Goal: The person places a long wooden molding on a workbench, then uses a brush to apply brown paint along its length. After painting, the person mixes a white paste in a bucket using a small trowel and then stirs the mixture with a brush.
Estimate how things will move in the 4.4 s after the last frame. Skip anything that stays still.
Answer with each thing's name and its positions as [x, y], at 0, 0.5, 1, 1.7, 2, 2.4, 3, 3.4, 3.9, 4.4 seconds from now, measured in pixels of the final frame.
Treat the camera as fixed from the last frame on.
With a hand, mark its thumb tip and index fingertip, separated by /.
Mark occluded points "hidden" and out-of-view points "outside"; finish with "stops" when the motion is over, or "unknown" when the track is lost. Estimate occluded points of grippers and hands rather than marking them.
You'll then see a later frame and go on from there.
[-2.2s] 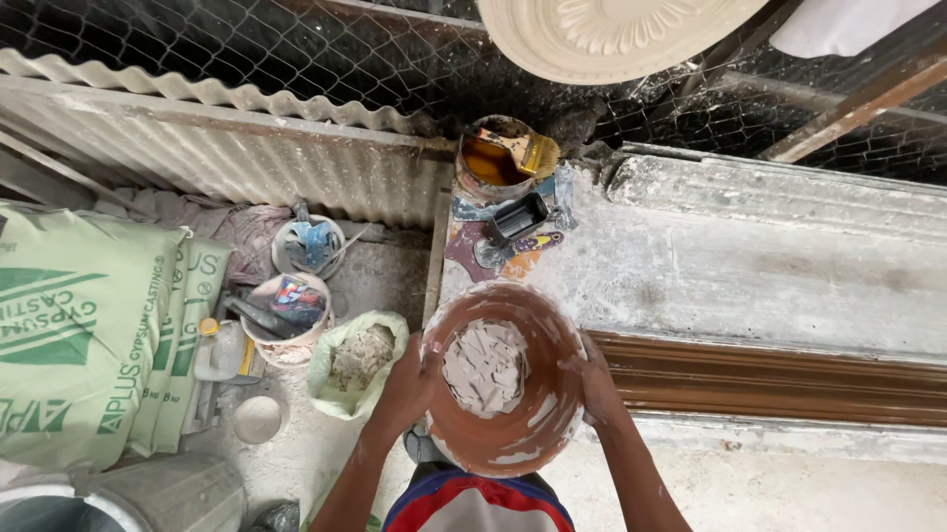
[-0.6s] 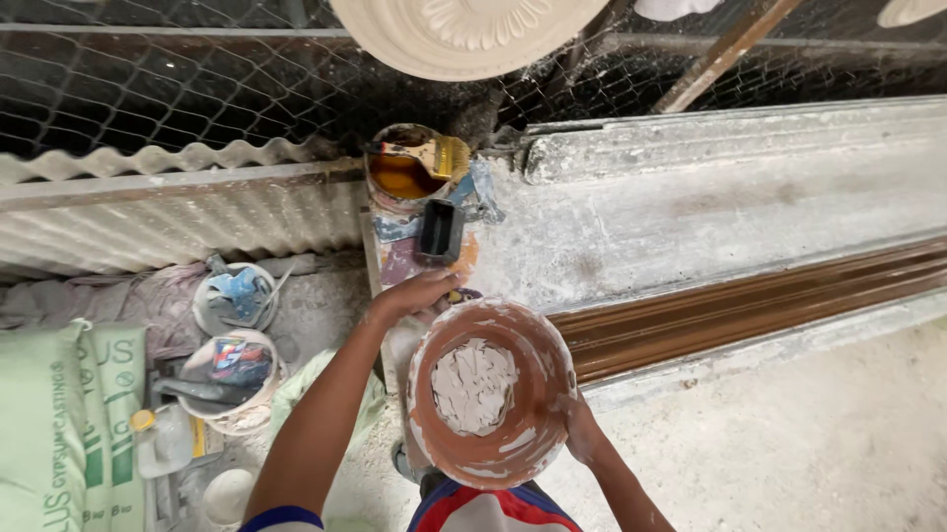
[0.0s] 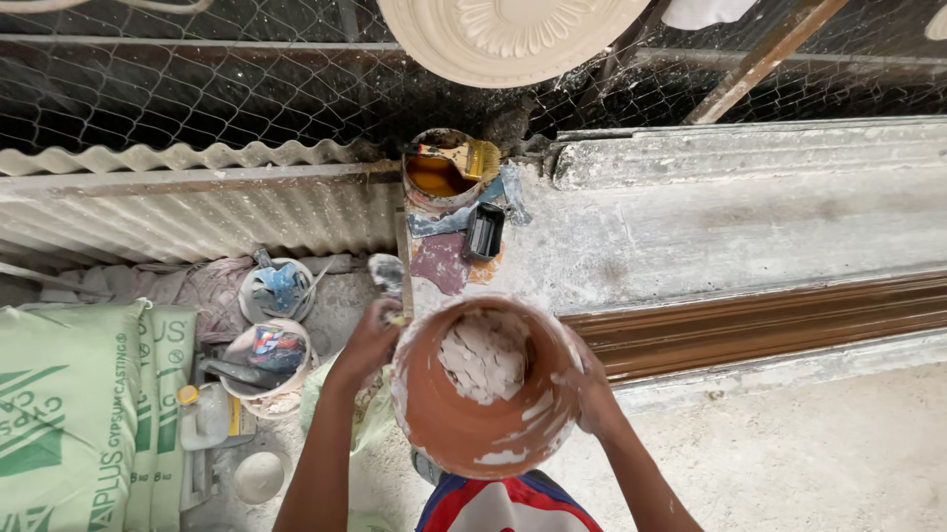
terracotta-colored plastic bucket: [485, 387] [446, 376] [440, 399] [446, 404] [451, 392] [453, 391] [449, 396] [449, 403] [435, 414] [430, 418]
purple-handled scraper: [388, 293] [434, 403] [495, 389] hidden hidden hidden hidden hidden hidden hidden
left hand: [408, 321]/[398, 311] [439, 459]/[429, 432] [496, 436]/[494, 419] [487, 407]/[478, 400] [458, 386]/[451, 377] [447, 378]/[447, 379] [436, 389]/[438, 388] [442, 397]/[441, 391] [414, 390]/[411, 377] [391, 386]/[385, 347]
right hand: [558, 377]/[557, 329] [490, 335]/[477, 300] [474, 348]/[455, 324] [458, 360]/[430, 334] [464, 341]/[440, 318] [461, 334]/[441, 315] [451, 341]/[426, 318] [444, 345]/[415, 325] [421, 362]/[401, 340] [413, 352]/[402, 327]

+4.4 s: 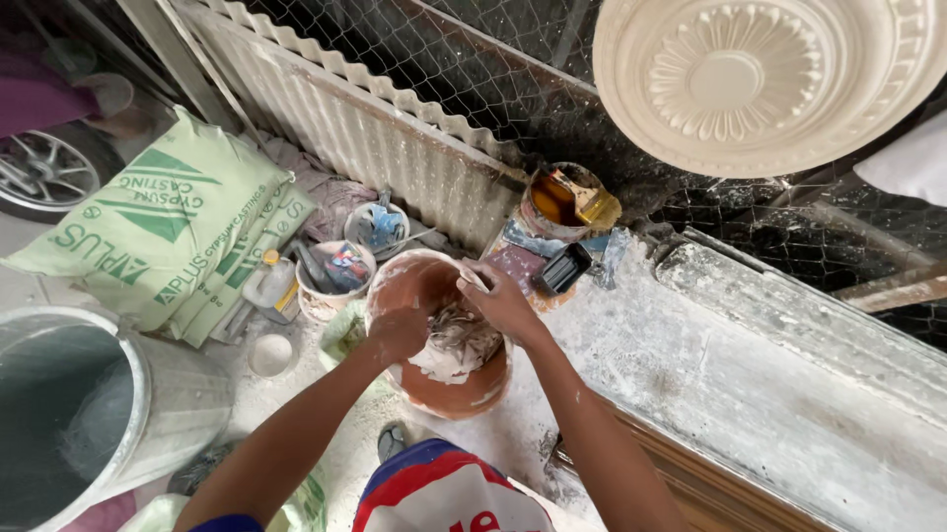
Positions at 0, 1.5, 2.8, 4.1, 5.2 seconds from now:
terracotta-colored plastic bucket: [440, 335] [503, 341] [486, 339] [481, 343] [558, 327]
purple-handled scraper: hidden hidden hidden [431, 289] [532, 312]
left hand: [429, 286]/[445, 255] [531, 325]/[532, 345] [519, 382]/[501, 370] [377, 320]/[401, 297] [518, 349]/[514, 319]
right hand: [461, 276]/[465, 258] [548, 311]/[548, 282] [502, 279]/[498, 264] [492, 286]/[485, 267] [613, 351]/[621, 323]

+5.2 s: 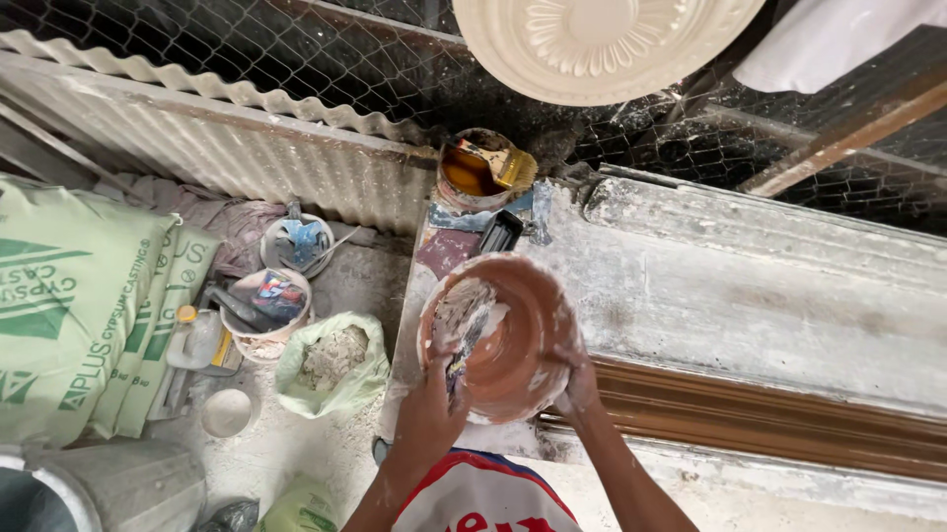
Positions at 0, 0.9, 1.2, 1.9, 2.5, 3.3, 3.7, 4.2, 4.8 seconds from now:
terracotta-colored plastic bucket: [497, 337] [474, 346] [470, 341] [432, 373] [424, 373] [469, 358] [482, 370] [294, 477] [241, 440]
purple-handled scraper: [465, 340] [500, 311] [501, 302] hidden hidden [338, 351] [391, 344] [441, 336] [441, 336]
left hand: [461, 384]/[449, 352] [526, 368]/[509, 358] [506, 349]/[504, 321] [424, 351]/[419, 349] [421, 363]/[416, 362] [348, 362]/[340, 333] [393, 357]/[409, 347] outside/[251, 492] outside/[164, 509]
right hand: [554, 347]/[556, 312] [559, 327]/[538, 305] [561, 312]/[534, 296] [452, 315]/[440, 298] [437, 308]/[422, 294] [532, 341]/[552, 325] [548, 352]/[542, 337] [394, 376]/[378, 393] [338, 356]/[310, 376]

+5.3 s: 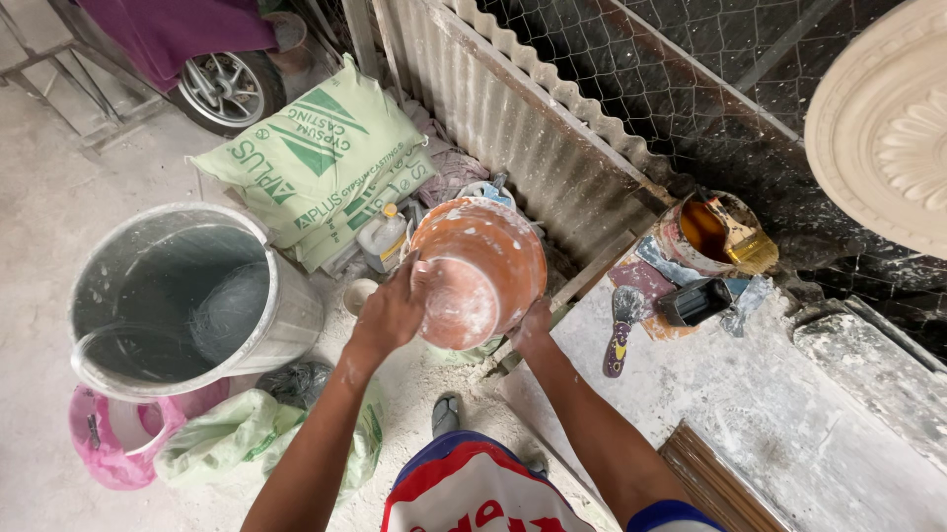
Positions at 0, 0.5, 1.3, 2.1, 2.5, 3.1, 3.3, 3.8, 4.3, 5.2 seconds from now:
terracotta-colored plastic bucket: [473, 273] [511, 266] [546, 259] [682, 327] [855, 405] [836, 377] [817, 385] [807, 397] [804, 398] [814, 372]
purple-handled scraper: [621, 330] [621, 330] [621, 330] [641, 319] [649, 315] [667, 290] stops
wide paintbrush with yellow bristles: [741, 239] [741, 239] [741, 239] [741, 239] [741, 239] [741, 239] [741, 239] [759, 228] [758, 205] [629, 229]
left hand: [424, 270]/[415, 247] [551, 314]/[531, 255] [546, 297]/[514, 244] [586, 283]/[600, 277] [665, 359]/[638, 350] [683, 301]/[661, 289] [713, 248]/[695, 246] [792, 203]/[780, 207] [795, 195]/[796, 180] [637, 220]/[638, 214]
right hand: [541, 293]/[517, 280] [546, 295]/[530, 278] [580, 306]/[572, 286] [736, 387]/[720, 375] [874, 480]/[875, 464] [858, 438]/[889, 432] [842, 450]/[864, 446] [837, 461]/[859, 455] [834, 463]/[848, 457] [807, 396]/[799, 381]

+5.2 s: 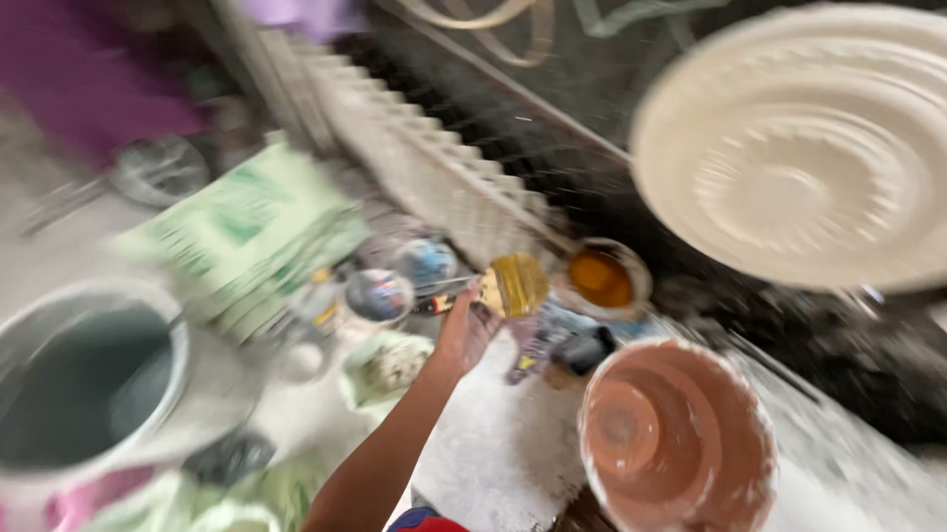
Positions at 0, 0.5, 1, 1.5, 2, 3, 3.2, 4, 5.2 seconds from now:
terracotta-colored plastic bucket: [676, 439] [454, 462] [463, 450] [464, 437] [474, 458] [444, 430] [464, 436] [464, 422] [437, 426]
wide paintbrush with yellow bristles: [491, 291] [432, 453] [474, 423] [423, 434] [469, 440] [451, 486] [466, 446] [440, 469] [460, 464]
left hand: [474, 287]/[483, 279] [439, 467]/[433, 464] [482, 421]/[467, 406] [448, 451]/[443, 430] [469, 455]/[465, 446] [459, 488]/[453, 463] [459, 457]/[459, 445] [458, 483]/[455, 463] [452, 462]/[445, 430]
right hand: [666, 468]/[665, 448] [521, 473]/[515, 420] [528, 494]/[529, 442] [529, 506]/[535, 448] [528, 504]/[539, 432] [491, 499]/[515, 432] [519, 486]/[536, 415] [512, 494]/[525, 460] [500, 488]/[514, 432]

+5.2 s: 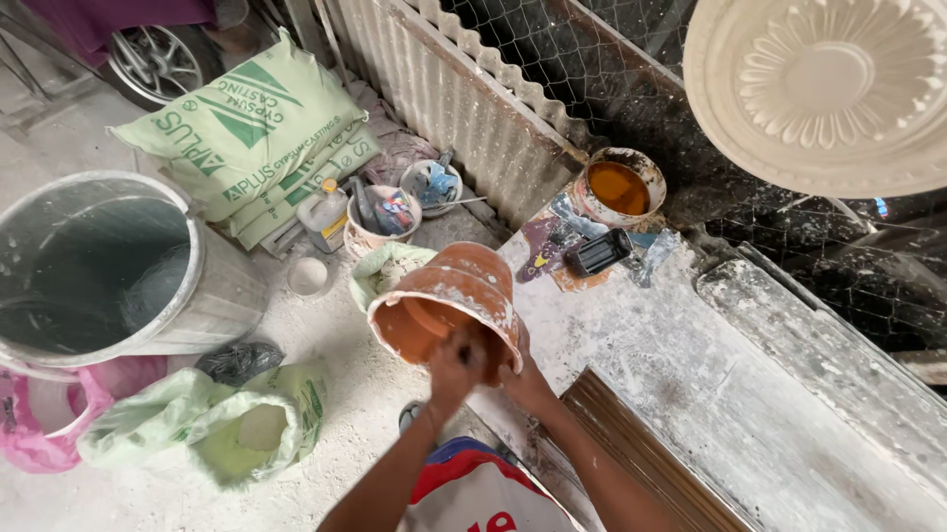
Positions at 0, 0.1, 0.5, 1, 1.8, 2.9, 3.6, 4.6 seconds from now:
terracotta-colored plastic bucket: [448, 312] [453, 320] [440, 312] [457, 309] [456, 308] [437, 358] [430, 358] [418, 345]
wide paintbrush with yellow bristles: [468, 352] [453, 360] [442, 358] [463, 332] [472, 347] [455, 359] [441, 332] [416, 337]
left hand: [463, 344]/[456, 315] [462, 358]/[460, 336] [468, 363]/[464, 358] [484, 329]/[480, 310] [503, 349]/[497, 334] [462, 352]/[477, 345] [466, 334]/[463, 335] [427, 335]/[428, 308]
right hand: [508, 366]/[522, 317] [510, 371]/[522, 324] [500, 369]/[514, 308] [513, 366]/[530, 316] [513, 342]/[530, 312] [441, 299]/[426, 281] [422, 294]/[413, 279] [416, 279]/[410, 264]

